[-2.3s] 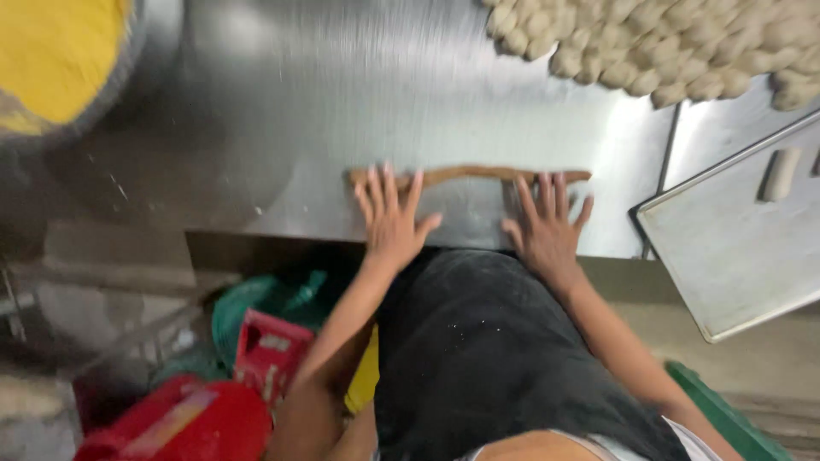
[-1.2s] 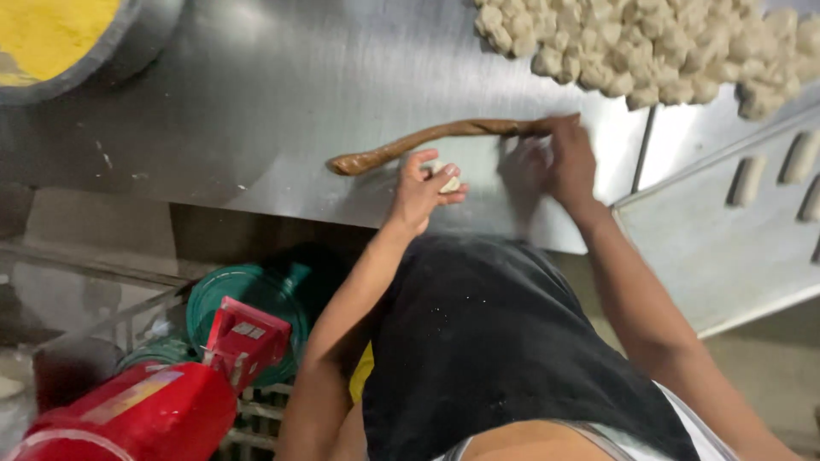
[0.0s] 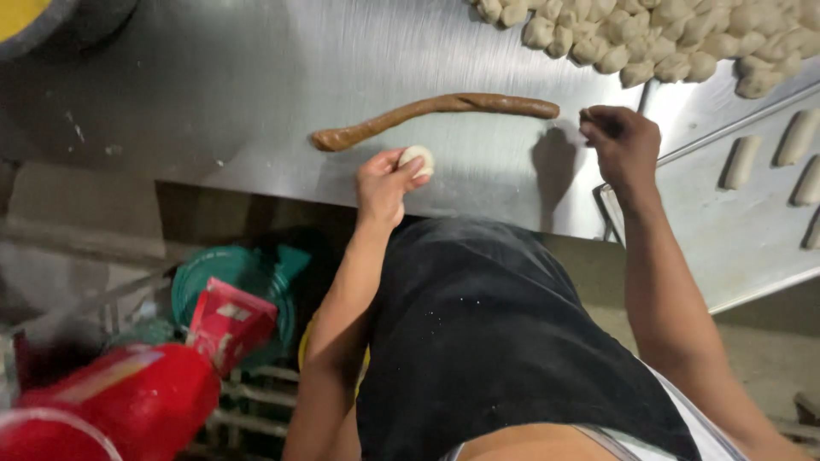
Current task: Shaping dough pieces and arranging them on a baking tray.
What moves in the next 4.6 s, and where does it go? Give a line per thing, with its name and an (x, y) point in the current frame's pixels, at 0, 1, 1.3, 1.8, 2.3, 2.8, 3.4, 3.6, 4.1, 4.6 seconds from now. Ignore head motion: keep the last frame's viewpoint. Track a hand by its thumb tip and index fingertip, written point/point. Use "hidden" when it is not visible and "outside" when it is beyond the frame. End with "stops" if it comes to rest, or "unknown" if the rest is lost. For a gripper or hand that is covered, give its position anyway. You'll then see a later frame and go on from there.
small pale dough piece: (416, 161) (583, 154) (581, 142) (584, 147) (586, 152) (589, 157) (586, 157) (592, 159) (599, 160) hidden
left hand: (418, 158)/(416, 149) (604, 142)/(594, 141) (599, 138)/(591, 138) (594, 144)/(599, 130) (592, 144)/(587, 136) (604, 138)/(600, 135) (592, 139)/(604, 122) (589, 144)/(605, 127) (595, 150)/(609, 124) (434, 175)/(423, 163)
right hand: (583, 127)/(586, 111) (621, 159)/(623, 139) (618, 135)/(622, 132) (636, 80)/(667, 51) (612, 106)/(655, 65) (615, 144)/(623, 130) (626, 151)/(618, 130) (617, 151)/(617, 135) (616, 179)/(628, 145) (659, 73)/(732, 60)

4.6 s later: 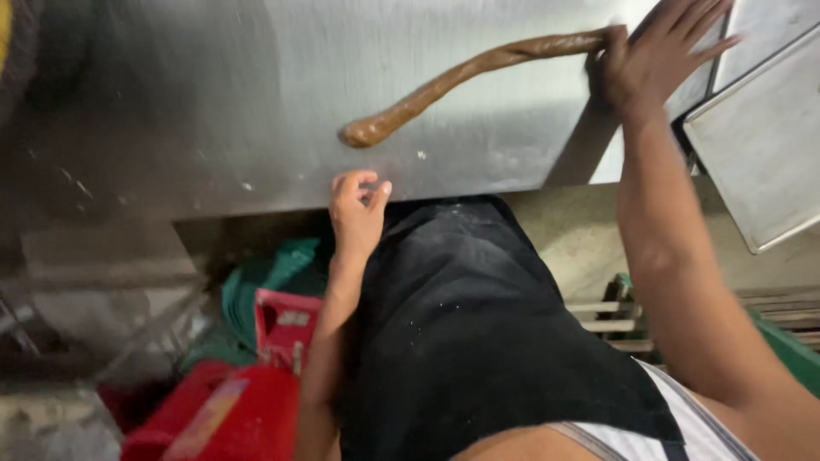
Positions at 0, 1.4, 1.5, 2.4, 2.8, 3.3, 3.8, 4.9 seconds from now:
long brown rope of filling: (469, 69) (469, 69) (469, 69) (469, 69) (469, 69) (469, 69) (481, 70) (488, 20)
small pale dough piece: hidden hidden hidden hidden hidden (498, 98) (415, 95) (500, 71)
left hand: (387, 185)/(373, 176) (669, 114)/(660, 95) (673, 117)/(664, 92) (630, 79)/(608, 64) (511, 99)/(496, 92) (495, 93)/(497, 83) (423, 98)/(421, 82) (506, 71)/(490, 56)
right hand: (612, 18)/outside outside outside outside outside (507, 64)/(506, 51) (521, 127)/(534, 83) (630, 18)/outside

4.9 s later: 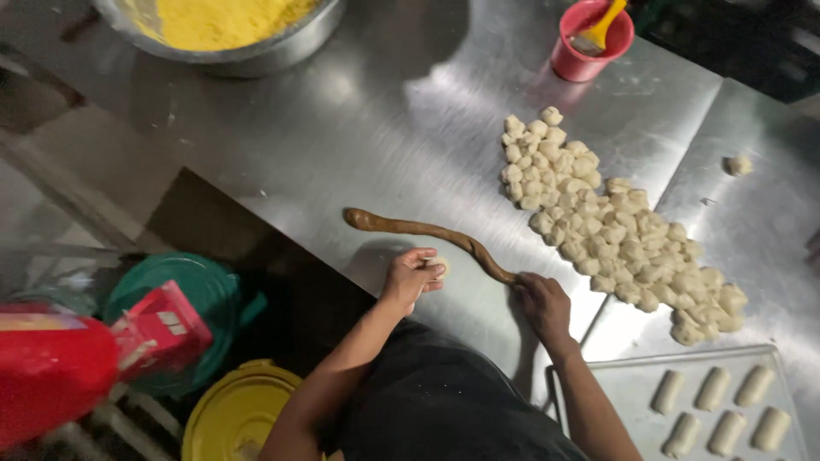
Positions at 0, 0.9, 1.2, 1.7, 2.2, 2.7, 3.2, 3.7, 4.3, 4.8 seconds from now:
long brown rope of filling: (448, 236) (416, 222) (444, 243) (434, 234) (455, 239) stops
small pale dough piece: (437, 266) (435, 242) (411, 228) (410, 241) (455, 248) (519, 316) (531, 301) (540, 290) (535, 297) (531, 303)
left hand: (440, 268)/(437, 254) (432, 243)/(442, 241) (407, 226)/(416, 223) (406, 237)/(412, 236) (457, 255)/(468, 247) (527, 304)/(526, 304) (532, 303)/(517, 295) (526, 304)/(540, 302) (516, 269)/(518, 261) (535, 296)/(537, 293)
right hand: (520, 288)/(520, 276) (446, 259)/(451, 248) (478, 262)/(490, 258) (476, 260)/(464, 243) (460, 258)/(459, 247) (527, 316)/(530, 326) (543, 311)/(542, 305) (544, 301)/(551, 300) (561, 269)/(602, 265) (547, 299)/(550, 291)

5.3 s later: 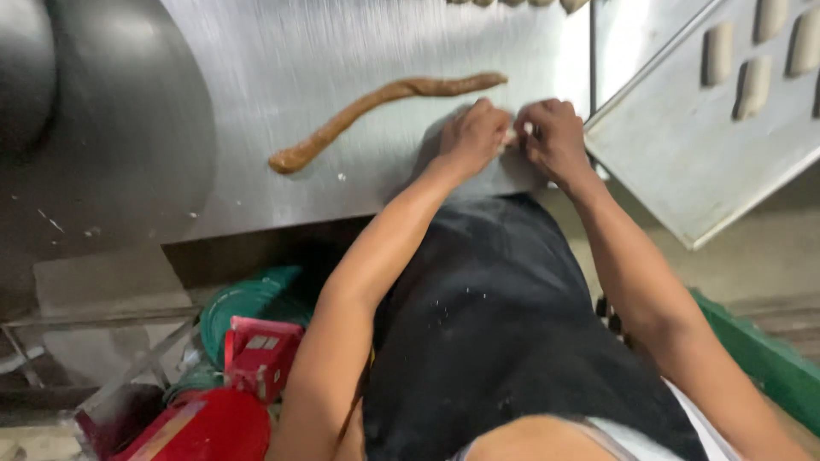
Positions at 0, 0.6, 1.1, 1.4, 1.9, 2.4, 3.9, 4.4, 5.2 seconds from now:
long brown rope of filling: (382, 95) (382, 95) (382, 95) (382, 95) (382, 95) (382, 95) (382, 95) (369, 74) (312, 94)
small pale dough piece: (511, 136) (499, 173) (457, 200) (473, 181) (516, 130) (721, 140) (639, 230) stops
small pale dough piece: hidden hidden hidden hidden hidden hidden (445, 144) (329, 147) (300, 153)
left hand: (505, 135)/(503, 126) (508, 166)/(512, 152) (432, 188)/(421, 174) (379, 184)/(369, 177) (384, 166)/(381, 162) (409, 162)/(405, 157) (445, 170)/(424, 124) (343, 146)/(335, 124) (303, 151)/(297, 142)
right hand: (515, 145)/(515, 130) (535, 161)/(519, 147) (484, 210)/(522, 166) (492, 98)/(540, 51) (525, 135)/(529, 118) (684, 148)/(698, 135) (468, 130)/(469, 107) (483, 88)/(477, 53) (453, 98)/(442, 87)

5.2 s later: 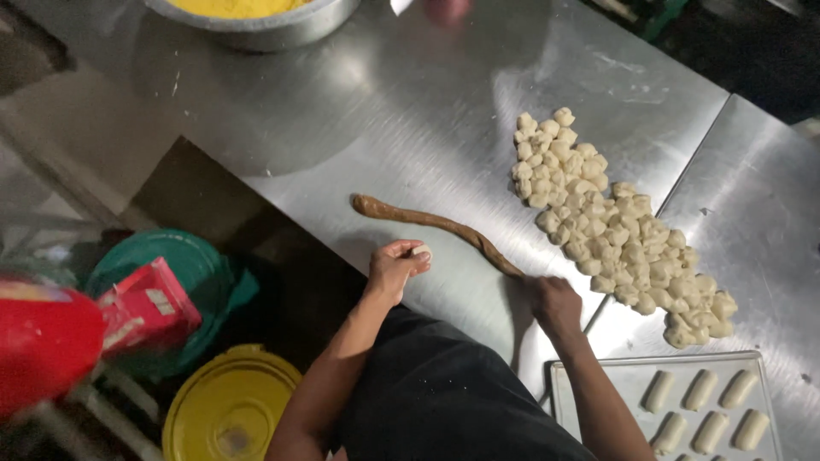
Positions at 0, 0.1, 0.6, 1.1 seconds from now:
long brown rope of filling: (451, 227) (469, 259) stops
small pale dough piece: (420, 254) (429, 254) (535, 308) (567, 343)
left hand: (426, 254)/(423, 246) (433, 251)/(432, 244) (530, 316)/(541, 300) (574, 351)/(574, 340)
right hand: (538, 298)/(537, 286) (555, 291)/(560, 286) (546, 317)/(550, 305) (580, 357)/(578, 348)

